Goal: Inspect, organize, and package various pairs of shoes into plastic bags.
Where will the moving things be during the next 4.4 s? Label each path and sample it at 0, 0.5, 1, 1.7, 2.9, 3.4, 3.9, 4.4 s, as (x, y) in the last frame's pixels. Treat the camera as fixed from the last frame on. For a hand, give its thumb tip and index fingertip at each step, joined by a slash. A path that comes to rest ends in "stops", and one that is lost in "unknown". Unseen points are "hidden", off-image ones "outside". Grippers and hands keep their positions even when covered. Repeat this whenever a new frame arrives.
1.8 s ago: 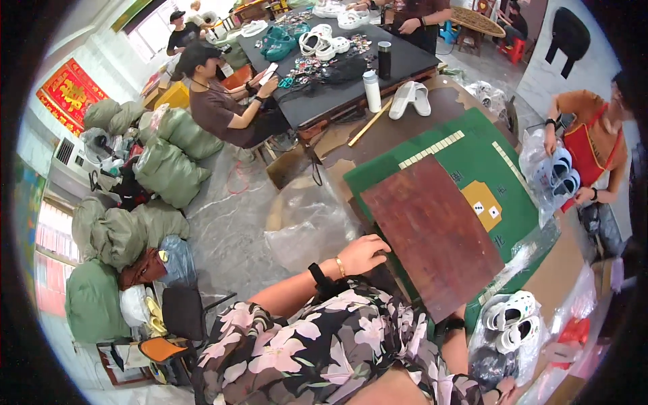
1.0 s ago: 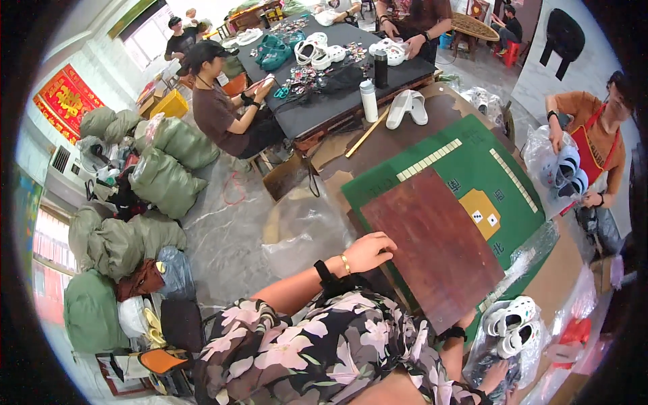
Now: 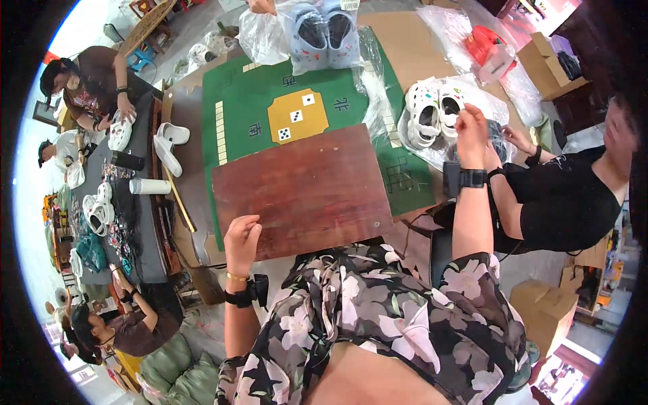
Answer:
left hand: (258, 227)/(256, 217) (261, 230)/(259, 221) (253, 244)/(251, 236) (260, 241)/(257, 234) (121, 383)/(166, 194) (206, 335)/(157, 331) (152, 375)/(89, 372) (76, 243)/(78, 175)
right hand: (462, 113)/(464, 105) (436, 133)/(434, 133) (371, 187)/(370, 191) (436, 108)/(437, 107) (380, 146)/(385, 150) (385, 141)/(392, 148) stops

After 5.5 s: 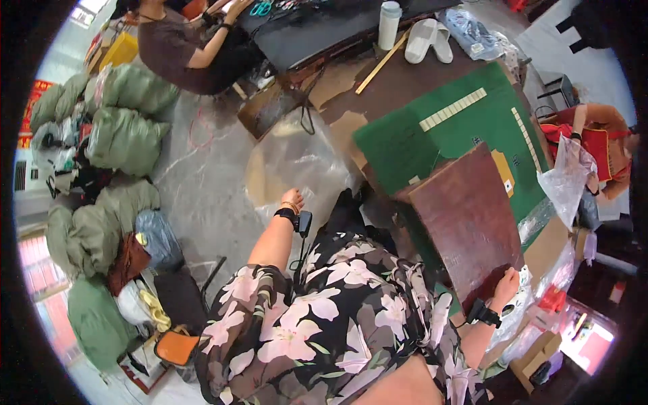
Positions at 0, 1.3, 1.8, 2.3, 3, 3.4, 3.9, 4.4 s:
large translucent plastic sack: (299, 167) (287, 167) (263, 174) (272, 173) (284, 178) (291, 178) (268, 168) (275, 167)
pair of yellow slides: hidden hidden hidden hidden hidden hidden (287, 191) (379, 103)
left hand: (296, 186)/(297, 189) (276, 190)/(276, 194) (228, 193)/(239, 186) (225, 181)/(235, 172) (219, 195)/(233, 182) (228, 201)/(240, 189) (218, 193)/(230, 188) (230, 182)/(242, 181)
right hand: (512, 267)/(508, 271) (376, 195)/(370, 186) (287, 209)/(280, 197) (289, 213)/(293, 220) (291, 202)/(289, 188) (291, 209)/(290, 197) (297, 194)/(301, 187) (403, 142)/(414, 129)

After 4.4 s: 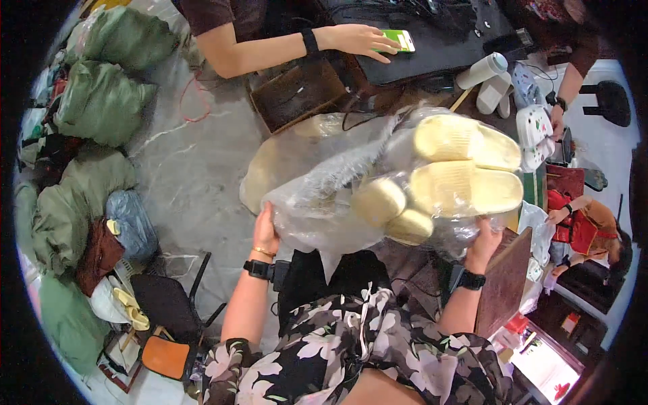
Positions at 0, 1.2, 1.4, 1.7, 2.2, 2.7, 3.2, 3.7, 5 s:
large translucent plastic sack: (319, 187) (347, 194) stops
pair of yellow slides: (466, 167) (444, 203) (494, 237) (530, 280) (495, 273) (500, 270) (502, 272) (499, 272) (517, 323)
pair of yellow slides: (393, 211) (510, 178) stops
clear plastic shoe bag: (464, 172) (437, 192) (474, 213) (522, 248) (483, 256) (479, 259) (483, 262) (479, 266) (479, 261)
clear plastic shoe bag: (395, 215) (512, 180) stops
pair of gray slides in clear bag: (451, 235) (506, 208) stops
left hand: (266, 202)/(279, 199) (386, 242)/(387, 202) (444, 257)/(467, 238) (508, 286)/(510, 274) (484, 237)/(481, 229) (491, 224)/(489, 213) (493, 229)/(492, 220) (493, 237)/(493, 227) (496, 221)/(494, 216)
right hand: (479, 217)/(489, 206) (457, 205)/(463, 203) (511, 252)/(512, 246) (545, 324)/(549, 317) (508, 303)/(510, 299) (507, 298)/(506, 297) (500, 301)/(502, 295) (490, 286)/(505, 272) (512, 330)/(514, 329)

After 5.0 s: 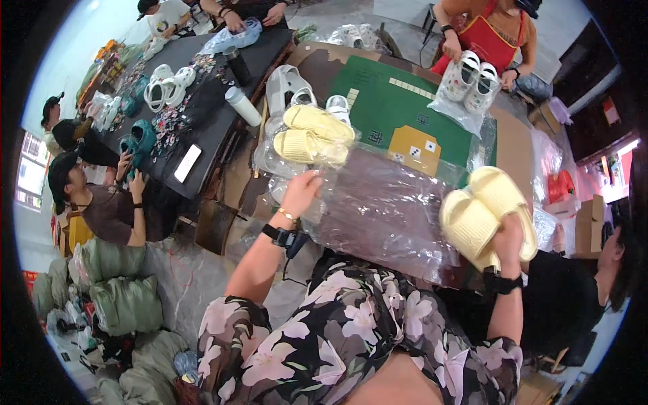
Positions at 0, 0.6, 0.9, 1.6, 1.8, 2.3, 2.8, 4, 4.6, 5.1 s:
pair of yellow slides: (488, 218) (407, 213) (407, 214) (392, 217) stops
pair of yellow slides: (314, 135) (314, 135) (318, 137) (311, 89) (345, 97) (391, 184) (383, 186) (405, 200) (413, 222) (397, 222)
clear plastic shoe bag: (312, 137) (312, 137) (313, 138) (313, 91) (345, 100) (397, 189) (390, 191) (389, 192) (377, 192) (366, 192)
left hand: (320, 181)/(323, 177) (326, 162)/(318, 154) (305, 152)/(290, 144) (260, 97)/(260, 100) (266, 110)/(269, 112) (343, 182)/(348, 181) (324, 162)/(324, 161) (320, 149)/(325, 155) (323, 147)/(334, 149) (305, 145)/(315, 150)
right hand: (502, 225)/(502, 223) (426, 225)/(424, 217) (425, 226)/(424, 214) (441, 219)/(439, 209) (459, 206)/(459, 202) (420, 230)/(425, 205) (387, 195)/(387, 181) (414, 212)/(417, 205) (424, 236)/(430, 230) (422, 230)/(419, 211)

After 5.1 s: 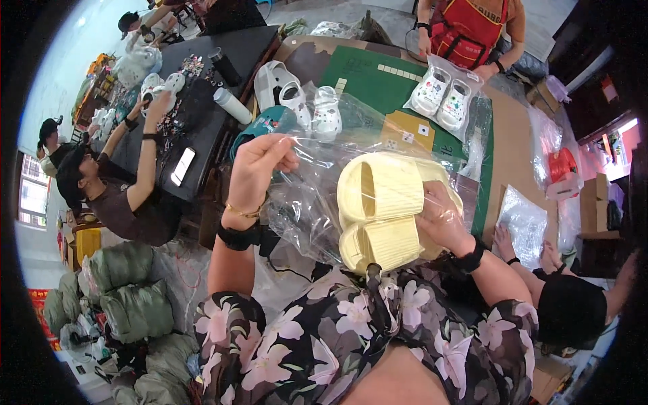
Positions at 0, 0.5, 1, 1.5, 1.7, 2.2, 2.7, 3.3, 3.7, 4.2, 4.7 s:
pair of yellow slides: (382, 205) (382, 205) (382, 205) (382, 205) (382, 205) (382, 205) (382, 205) (382, 205) (376, 201) (424, 127) (418, 142)
pair of yellow slides: (387, 211) (437, 179) (412, 199) (433, 196) (441, 193) (486, 187) (488, 146) (400, 127) stops
clear plastic shoe bag: (343, 209) (343, 209) (343, 209) (343, 209) (343, 209) (362, 193) (335, 207) (359, 201) (366, 204) (345, 212) (374, 220)
clear plastic shoe bag: (349, 182) (255, 134) (268, 139) (384, 108) (399, 121) (372, 112) (346, 156) (366, 155) (354, 171) (332, 193) (372, 202)
left hand: (284, 140)/(295, 143) (146, 157)/(155, 149) (177, 183)/(172, 173) (284, 173)/(286, 163) (309, 180)/(311, 172) (296, 167)/(297, 150) (287, 199)/(292, 201) (282, 208)/(287, 203) (283, 209)/(286, 200) (263, 235)/(263, 224) (326, 210)/(335, 191)
right hand: (415, 217)/(411, 197) (457, 195)/(458, 176) (433, 204)/(437, 182) (449, 203)/(455, 181) (450, 204)/(456, 185) (486, 203)/(495, 190) (496, 156)/(501, 150) (422, 157)/(422, 147) (390, 201)/(385, 193) (439, 119)/(441, 106) (420, 193)/(418, 164)

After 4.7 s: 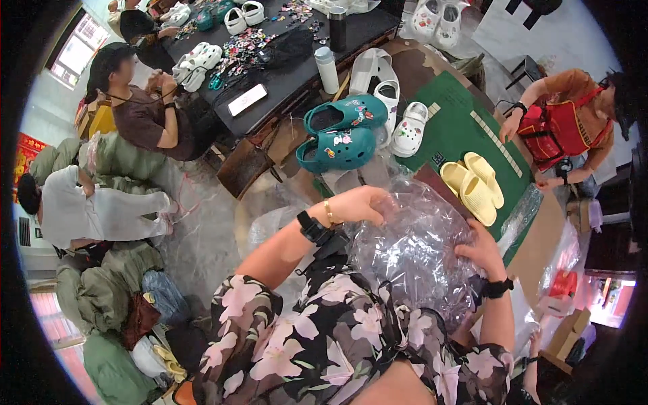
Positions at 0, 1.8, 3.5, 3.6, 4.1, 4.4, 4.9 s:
clear plastic shoe bag: (415, 253) (523, 317) (519, 278) stops
clear plastic shoe bag: (415, 233) (531, 308) (522, 274) stops
pair of gray slides in clear bag: (349, 180) (349, 180) (349, 180) (360, 156) (370, 153) (375, 101) (388, 69)
pair of teal clogs with charms: (341, 133) (457, 238) (451, 246) stops
left hand: (382, 223)/(397, 210) (448, 246)/(452, 230) (349, 144)/(339, 137) (344, 143)/(335, 139) (347, 142)/(346, 143) (374, 108)/(371, 110) (394, 63)/(394, 64)
right hand: (459, 249)/(470, 223) (509, 331)/(513, 329) (488, 326)/(487, 325) (488, 327)/(487, 325) (473, 341)/(471, 340) (474, 331)/(469, 331) (489, 331)/(487, 329)

